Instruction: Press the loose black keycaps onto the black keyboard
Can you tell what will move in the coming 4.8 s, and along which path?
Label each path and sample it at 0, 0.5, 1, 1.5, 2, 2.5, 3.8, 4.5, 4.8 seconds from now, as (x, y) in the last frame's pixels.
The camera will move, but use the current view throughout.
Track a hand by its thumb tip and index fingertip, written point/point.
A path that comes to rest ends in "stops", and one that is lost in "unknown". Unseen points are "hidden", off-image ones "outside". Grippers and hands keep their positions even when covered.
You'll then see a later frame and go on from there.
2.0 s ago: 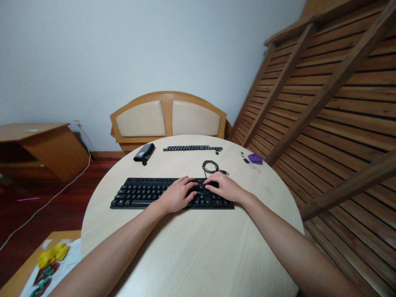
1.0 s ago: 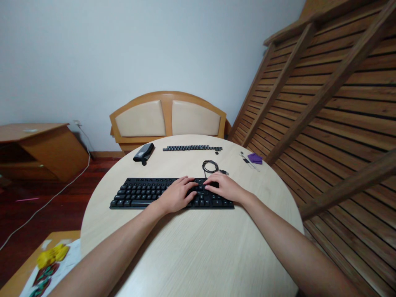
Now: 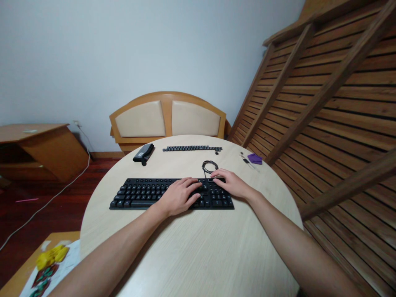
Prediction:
black keycap: (217, 153) (217, 153) (217, 153) (217, 153) (217, 153) (217, 153) (210, 171) (201, 187) (200, 187)
left hand: (199, 194)/(202, 185) (203, 203)/(207, 190) stops
right hand: (215, 180)/(210, 178) (209, 183)/(207, 184) (207, 188)/(206, 189) (207, 189)/(206, 189) (207, 190)/(206, 190) (219, 162)/(216, 158) (211, 170)/(206, 170) (201, 187)/(201, 188) (201, 191)/(200, 187)

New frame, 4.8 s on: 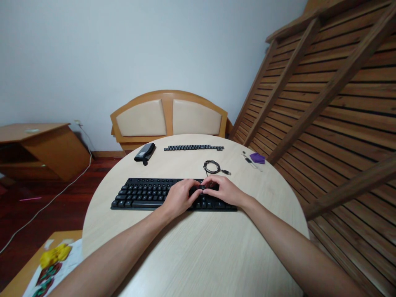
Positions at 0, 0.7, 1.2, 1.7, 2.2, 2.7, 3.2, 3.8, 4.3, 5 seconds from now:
black keycap: (202, 187) (213, 186) (213, 187) (213, 187) (213, 188) (213, 187) (210, 188) stops
left hand: (200, 190)/(200, 187) (205, 202)/(207, 187) stops
right hand: (203, 191)/(202, 187) (215, 189)/(212, 186) (215, 190)/(212, 188) (216, 189)/(213, 188) (215, 190)/(213, 188) (215, 186)/(211, 183) (211, 187)/(208, 182) (210, 187)/(206, 180) (209, 188)/(204, 180) (210, 184)/(206, 180)

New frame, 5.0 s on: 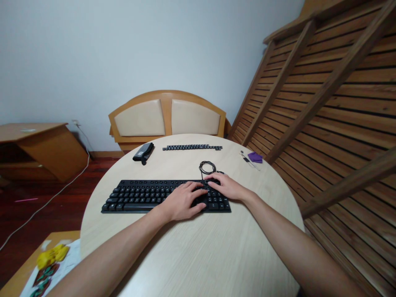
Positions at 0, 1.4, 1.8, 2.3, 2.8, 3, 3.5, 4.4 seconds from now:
black keycap: (217, 149) (216, 150) (220, 162) (212, 178) (205, 185) (204, 186) (204, 188) (204, 184)
left hand: (205, 205)/(209, 193) (209, 214)/(211, 188) (207, 214)/(210, 189) (198, 211)/(203, 189) (200, 208)/(200, 189) stops
right hand: (209, 183)/(204, 179) (217, 153)/(217, 151) (221, 165)/(221, 164) (213, 179)/(210, 178) (206, 187)/(203, 187) (205, 188)/(203, 188) (205, 191)/(202, 190) (203, 187)/(206, 189)

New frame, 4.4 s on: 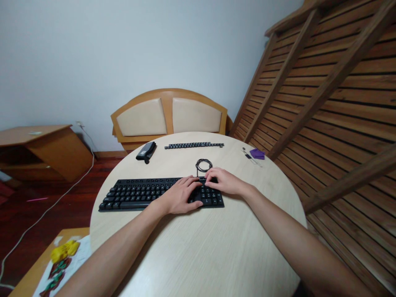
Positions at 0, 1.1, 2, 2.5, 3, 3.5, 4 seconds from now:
right hand: (205, 184)/(208, 186) (207, 183)/(209, 186) (206, 184)/(202, 176) (207, 183)/(202, 177) (223, 157)/(222, 154) (223, 150)/(222, 144) (223, 154)/(221, 153)

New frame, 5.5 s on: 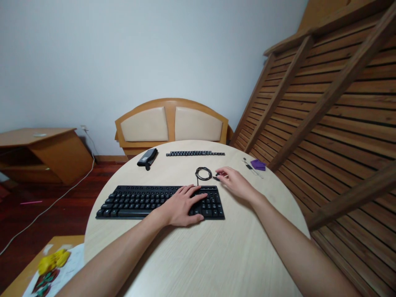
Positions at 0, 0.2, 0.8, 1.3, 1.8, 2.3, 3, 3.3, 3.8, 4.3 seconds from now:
black keycap: (217, 174) (214, 184) (212, 193) (212, 194) (213, 194) (212, 194) hidden hidden hidden hidden
left hand: (202, 220)/(208, 195) (202, 219)/(207, 195) (202, 220)/(207, 194) (202, 220)/(207, 195) (207, 223)/(211, 195) (208, 223)/(211, 198) (217, 224)/(217, 194) (215, 221)/(217, 194) (216, 219)/(217, 193) (216, 221)/(214, 195)
right hand: (218, 175)/(215, 172) (216, 186)/(211, 184) (213, 196)/(209, 193) (213, 198)/(209, 196) (213, 191)/(209, 183) (211, 194)/(207, 187) (227, 168)/(226, 167) (227, 161)/(227, 155) (226, 157)/(225, 156) (225, 172)/(225, 172)

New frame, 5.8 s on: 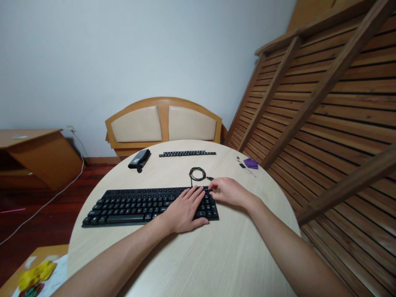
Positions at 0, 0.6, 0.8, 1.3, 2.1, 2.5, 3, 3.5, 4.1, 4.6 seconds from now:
black keycap: (215, 153) (215, 153) (215, 153) (215, 153) (215, 153) (215, 153) (215, 153) (216, 154) (219, 172) (206, 187)
left hand: (209, 223)/(206, 193) (209, 223)/(207, 195) (210, 223)/(208, 195) (207, 223)/(212, 198) (208, 224)/(212, 198) (208, 224)/(212, 198) (210, 223)/(212, 198) (210, 223)/(212, 197) (208, 223)/(212, 198) (203, 205)/(204, 201)
right hand: (211, 193)/(210, 192) (210, 187)/(208, 185) (209, 188)/(207, 189) (208, 189)/(207, 189) (207, 190)/(208, 189) (213, 176)/(214, 179) (217, 161)/(217, 154) (216, 157)/(216, 154) (219, 173)/(218, 174) (207, 189)/(204, 187)

